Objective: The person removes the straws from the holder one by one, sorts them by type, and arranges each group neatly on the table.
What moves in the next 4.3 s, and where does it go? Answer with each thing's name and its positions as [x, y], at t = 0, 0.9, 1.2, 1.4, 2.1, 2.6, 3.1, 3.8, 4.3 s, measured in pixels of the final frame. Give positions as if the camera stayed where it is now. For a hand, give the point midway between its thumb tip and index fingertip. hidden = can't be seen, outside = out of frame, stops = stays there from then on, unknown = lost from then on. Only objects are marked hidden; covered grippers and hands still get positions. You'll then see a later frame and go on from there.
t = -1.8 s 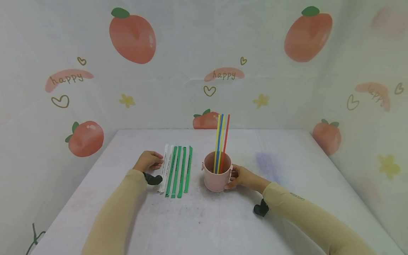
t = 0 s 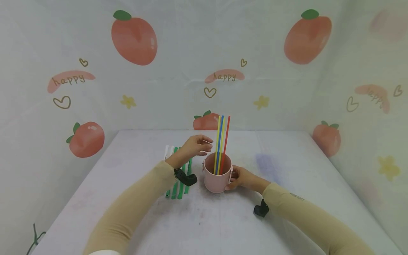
yellow straw: [217, 145] [217, 145] [217, 145] [216, 145] [206, 132] [185, 113] [168, 122] [162, 145] [159, 158]
left hand: [210, 145] [216, 146] [216, 145] [215, 144] [203, 125] [180, 105] [164, 114] [159, 134] [157, 148]

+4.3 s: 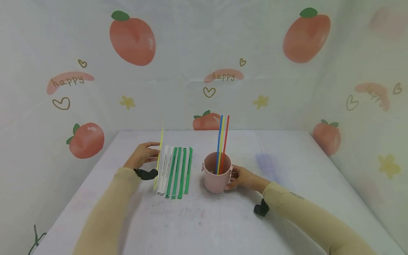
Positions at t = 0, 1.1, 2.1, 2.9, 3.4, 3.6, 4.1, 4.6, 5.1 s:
yellow straw: [159, 159] [158, 170] [160, 170] [161, 170] [161, 166] stops
left hand: [157, 148] [156, 160] [158, 161] [158, 161] [158, 160] [158, 160] [162, 148] [190, 133] [215, 140]

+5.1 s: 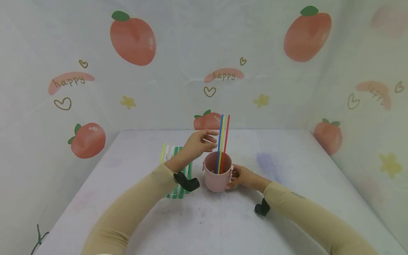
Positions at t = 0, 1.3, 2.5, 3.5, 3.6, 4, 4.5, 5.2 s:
yellow straw: [222, 145] [222, 145] [225, 145] [212, 141] [210, 139] [196, 120] [176, 119] [158, 151]
left hand: [216, 140] [221, 148] [222, 153] [211, 142] [208, 139] [195, 119] [172, 112] [156, 143]

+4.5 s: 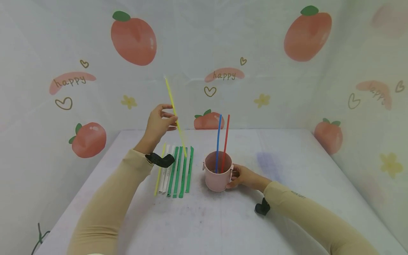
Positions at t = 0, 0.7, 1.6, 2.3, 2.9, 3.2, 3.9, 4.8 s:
yellow straw: [177, 118] [159, 150] [154, 167] [155, 168] [155, 168] [155, 167] [155, 163] [155, 163]
left hand: [173, 112] [156, 143] [152, 161] [153, 161] [154, 161] [154, 161] [154, 161] [158, 148]

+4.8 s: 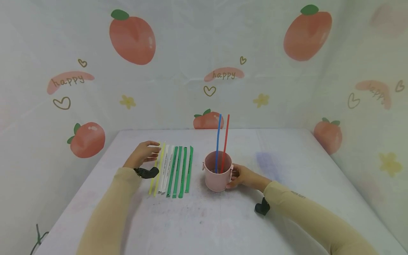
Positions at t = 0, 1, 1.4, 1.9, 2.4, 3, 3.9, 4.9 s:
blue straw: [217, 145] [217, 145] [217, 145] [218, 144] [220, 144] [215, 139] [175, 115] [153, 154]
left hand: [157, 147] [208, 138] [214, 144] [217, 146] [218, 149] [213, 140] [173, 113] [150, 148]

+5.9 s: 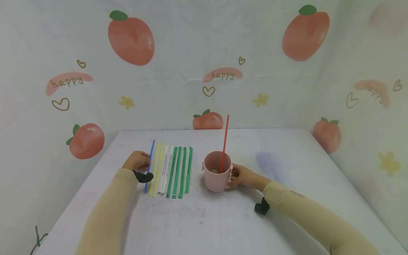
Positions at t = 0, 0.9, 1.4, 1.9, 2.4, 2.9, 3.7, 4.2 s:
left hand: [146, 162] [147, 162] [146, 163] [146, 162] [146, 161] [154, 144] [208, 133] [219, 139]

